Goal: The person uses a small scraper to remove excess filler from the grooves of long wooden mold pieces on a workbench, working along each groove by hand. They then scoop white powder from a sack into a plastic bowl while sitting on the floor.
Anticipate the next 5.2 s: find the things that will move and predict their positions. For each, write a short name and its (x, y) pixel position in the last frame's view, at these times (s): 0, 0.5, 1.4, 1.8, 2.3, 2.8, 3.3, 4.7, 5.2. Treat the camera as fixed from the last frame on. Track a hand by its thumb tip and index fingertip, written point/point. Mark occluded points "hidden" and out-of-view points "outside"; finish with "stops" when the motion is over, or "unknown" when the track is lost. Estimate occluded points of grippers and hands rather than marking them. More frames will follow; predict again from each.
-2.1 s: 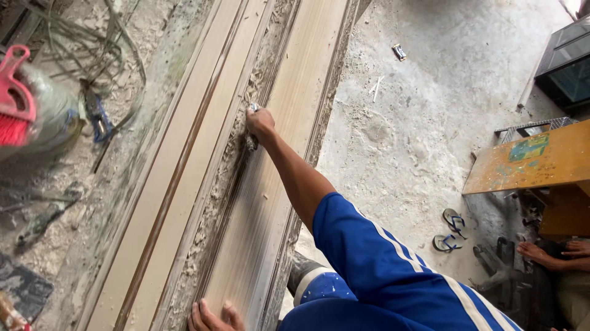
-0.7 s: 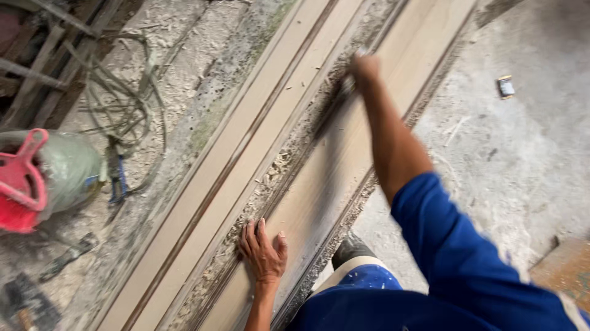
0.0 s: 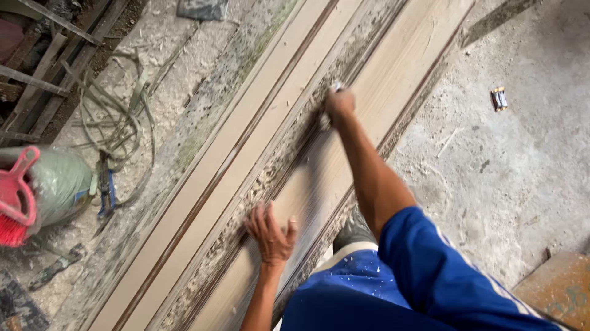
small metal scraper: (330, 103) outside (405, 2) (433, 132) (371, 227) (349, 285) outside outside outside
left hand: (293, 219)/(270, 202) (342, 147)/(319, 133) (335, 153)/(313, 139) (337, 155)/(315, 139) (272, 252)/(248, 238) unknown
right hand: (328, 83)/(329, 94) outside outside (426, 125)/(425, 129) (364, 222)/(366, 219) (344, 288)/(344, 287) outside outside outside

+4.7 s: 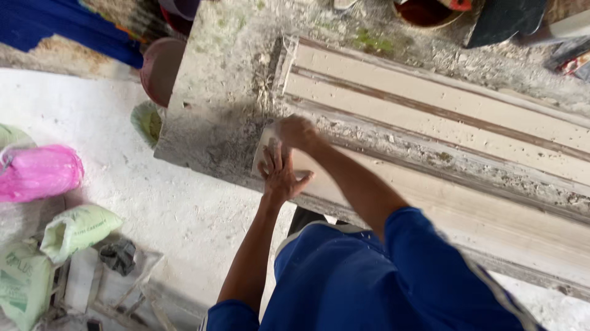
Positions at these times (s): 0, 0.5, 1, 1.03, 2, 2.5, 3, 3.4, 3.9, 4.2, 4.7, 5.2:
small metal scraper: (277, 127) (342, 136) (377, 158) (393, 162) (351, 138) (454, 176) (330, 134) (331, 131) (321, 174) (322, 182) (318, 139) (488, 200)
left hand: (313, 176)/(286, 142) (319, 176)/(295, 145) (307, 184)/(298, 145) (307, 185)/(298, 146) (302, 185)/(293, 149) (302, 189)/(293, 150) (297, 187)/(289, 147) (301, 184)/(290, 146) (248, 160)/(246, 150) (256, 145)/(249, 145) (284, 125)/(287, 101) (365, 137)/(372, 105)
right hand: (287, 131)/(294, 132) (344, 140)/(352, 147) (368, 155)/(369, 147) (384, 158)/(385, 151) (354, 146)/(345, 131) (441, 172)/(421, 155) (341, 146)/(320, 128) (333, 143)/(317, 126) (315, 171)/(325, 162) (322, 182)/(337, 175) (317, 134)/(332, 138) (491, 193)/(498, 190)

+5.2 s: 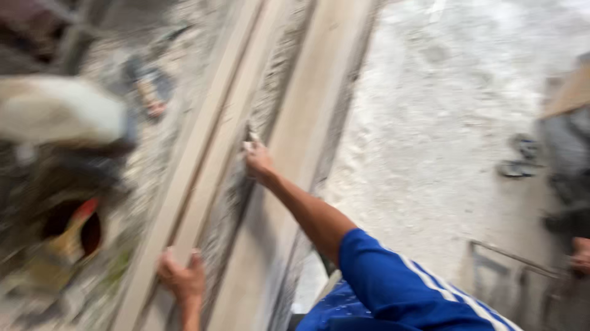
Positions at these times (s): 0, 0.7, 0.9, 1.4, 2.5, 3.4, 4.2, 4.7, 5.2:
small metal scraper: (252, 138) (254, 152) (258, 151) (264, 103) (259, 123) (288, 53) (288, 33) outside outside
left hand: (196, 247)/(165, 244) (217, 212)/(172, 212) (215, 210)/(173, 210) (209, 214)/(172, 217) (223, 162)/(196, 160) (238, 128)/(209, 130) (228, 133)/(200, 135) (248, 68)/(219, 71) (258, 61)/(230, 67)
right hand: (242, 140)/(244, 130) (245, 150)/(252, 144) (249, 144)/(248, 148) (259, 106)/(264, 103) (250, 127)/(247, 132) (284, 59)/(281, 66) (283, 31)/(284, 30) outside outside

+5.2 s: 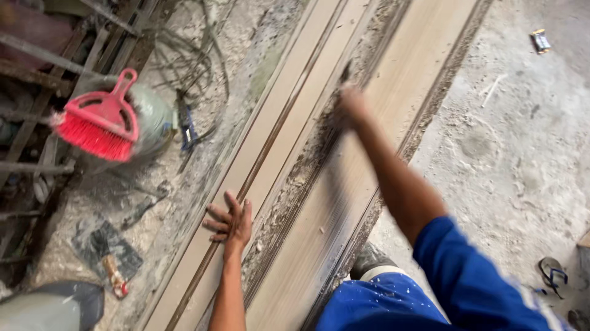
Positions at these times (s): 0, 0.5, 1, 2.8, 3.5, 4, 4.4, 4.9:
small metal scraper: (346, 81) (297, 174) (346, 82) outside (410, 11) outside outside outside
left hand: (252, 203)/(226, 194) (247, 198)/(223, 189) (239, 206)/(211, 205) (329, 82)/(289, 75) (329, 66)/(294, 67) (332, 47)/(299, 50) (332, 41)/(301, 46) (340, 39)/(303, 41)
right hand: (338, 83)/(335, 94) (294, 175)/(284, 177) (341, 82)/(334, 90) outside (417, 13)/(404, 13) outside outside outside

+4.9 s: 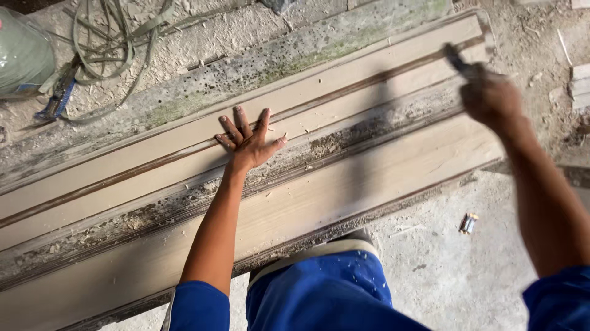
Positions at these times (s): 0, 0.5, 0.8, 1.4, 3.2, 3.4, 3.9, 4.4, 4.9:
small metal scraper: (464, 67) (379, 47) outside (492, 42) (392, 59) (479, 18) (390, 45) (470, 7) (392, 30)
long wooden mold with brown center stripe: (242, 131) (242, 131) (242, 131) (261, 140) (256, 149) stops
left hand: (286, 142)/(264, 110) (275, 147)/(248, 119) (274, 149)/(246, 123) (254, 119)/(229, 109) (264, 127)/(236, 116) (262, 127)/(233, 116) (256, 124)/(228, 110) (253, 128)/(229, 113) (252, 129)/(227, 115)
right hand: (472, 75)/(469, 53) (386, 48)/(376, 43) outside (475, 43)/(475, 54) (387, 58)/(391, 44) (454, 29)/(454, 21) (381, 33)/(384, 33) outside (403, 10)/(398, 9)

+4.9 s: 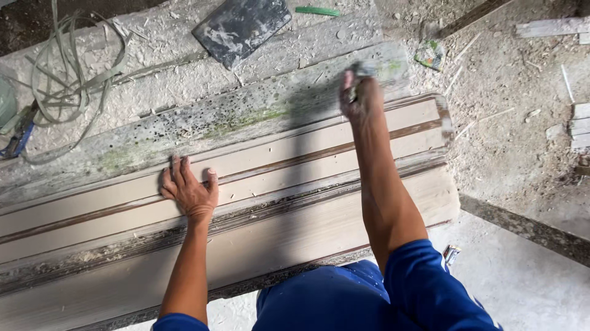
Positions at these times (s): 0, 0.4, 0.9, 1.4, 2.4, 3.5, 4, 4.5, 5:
small metal scraper: (357, 81) (362, 84) (430, 69) (463, 92) (303, 91) (326, 80) (92, 148) (101, 141) (68, 154)
long wooden mold with brown center stripe: (229, 177) (229, 177) (229, 177) (207, 175) (195, 168) stops
left hand: (212, 169)/(187, 156) (213, 169)/(188, 156) (214, 167)/(189, 155) (214, 156)/(186, 143) (207, 165)/(155, 168) (216, 168)/(165, 166) (193, 190)/(170, 170) (21, 205)/outside (38, 207)/outside
right hand: (367, 63)/(363, 62) (362, 81)/(361, 83) (424, 76)/(430, 86) (437, 93)/(440, 104) (307, 96)/(294, 98) (328, 94)/(317, 90) (98, 154)/(96, 152) (109, 144)/(96, 146) (73, 160)/(73, 154)

